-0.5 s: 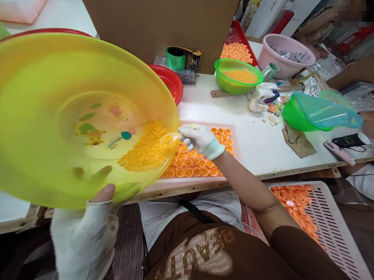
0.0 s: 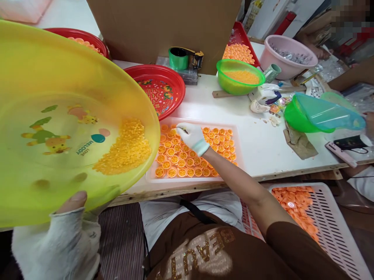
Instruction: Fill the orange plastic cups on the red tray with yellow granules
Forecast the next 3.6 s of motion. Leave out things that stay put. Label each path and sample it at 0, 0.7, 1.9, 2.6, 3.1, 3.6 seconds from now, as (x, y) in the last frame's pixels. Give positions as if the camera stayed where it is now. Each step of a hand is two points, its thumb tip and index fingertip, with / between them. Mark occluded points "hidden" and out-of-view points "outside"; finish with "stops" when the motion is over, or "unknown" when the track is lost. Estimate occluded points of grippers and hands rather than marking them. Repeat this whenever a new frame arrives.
yellow plastic basin with cartoon print: (65, 128) (122, 118) (96, 110) (70, 128) (57, 132) (70, 118)
small pale spoon: (176, 129) (165, 145) (174, 129) (174, 127) (172, 129) (157, 138)
left hand: (103, 185)/(47, 160) (138, 174)/(122, 155) (128, 172)/(113, 153) (96, 182)/(78, 163) (86, 187)/(68, 172) (110, 180)/(97, 167)
right hand: (178, 129)/(177, 132) (165, 142)/(165, 143) (174, 129)/(173, 134) (177, 120)/(179, 124) (174, 128)/(172, 130) (159, 136)/(158, 138)

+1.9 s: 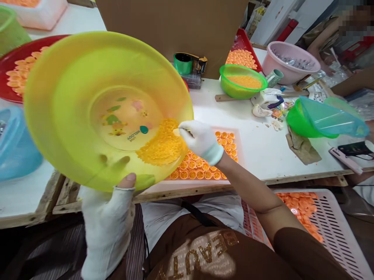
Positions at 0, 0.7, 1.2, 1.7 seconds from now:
yellow plastic basin with cartoon print: (111, 113) (87, 129) (76, 132) (88, 120)
small pale spoon: (179, 131) (180, 130) (177, 131) (164, 140)
left hand: (138, 171)/(123, 154) (108, 180)/(92, 161) (98, 185)/(83, 169) (121, 179)/(109, 165)
right hand: (180, 131)/(178, 136) (183, 123)/(184, 126) (179, 130)/(177, 132) (166, 138)/(165, 140)

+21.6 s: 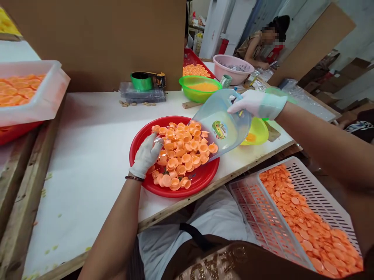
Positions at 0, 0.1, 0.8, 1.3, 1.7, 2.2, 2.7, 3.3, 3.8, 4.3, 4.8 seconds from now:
translucent blue plastic scoop: (222, 123) (224, 116) (279, 96) (270, 100) stops
batch of empty orange plastic cups: (181, 153) (178, 154) (180, 144) (184, 149) (182, 148) (181, 148) stops
left hand: (167, 142)/(162, 133) (169, 143)/(163, 134) (191, 165)/(192, 151) (178, 180)/(175, 170) (199, 179)/(199, 168) (192, 182)/(191, 180) (204, 178)/(204, 172) (206, 167)/(203, 161) (208, 171)/(209, 167) (204, 162)/(202, 161) (211, 161)/(209, 155)
right hand: (223, 113)/(231, 109) (227, 105)/(237, 102) (314, 96)/(314, 102) (247, 124)/(242, 121) (197, 162)/(194, 163) (200, 173)/(200, 172) (209, 156)/(206, 158) (213, 156)/(208, 158) (212, 151)/(207, 152) (209, 152)/(208, 155) (213, 145)/(205, 144)

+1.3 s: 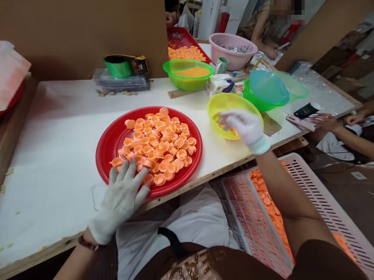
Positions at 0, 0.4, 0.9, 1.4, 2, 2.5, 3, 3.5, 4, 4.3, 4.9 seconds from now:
batch of empty orange plastic cups: (158, 146) (153, 146) (152, 146) (150, 146) (150, 144) (150, 143) (150, 143) (150, 143) (152, 146) stops
left hand: (146, 181)/(146, 170) (169, 181)/(171, 168) (160, 185)/(161, 182) (174, 181)/(176, 173) (178, 168)/(178, 161) (182, 171)/(185, 167) (177, 162)/(177, 160) (186, 161)/(185, 154) (157, 147)/(155, 135) (165, 153)/(166, 148) (165, 135)/(169, 134)
right hand: (227, 119)/(222, 114) (172, 161)/(170, 161) (173, 174)/(175, 171) (186, 155)/(183, 156) (191, 155)/(186, 157) (192, 149)/(188, 149) (188, 150)/(188, 152) (194, 142)/(186, 140) (191, 142)/(182, 140) (188, 136)/(181, 134) (184, 133)/(183, 134)

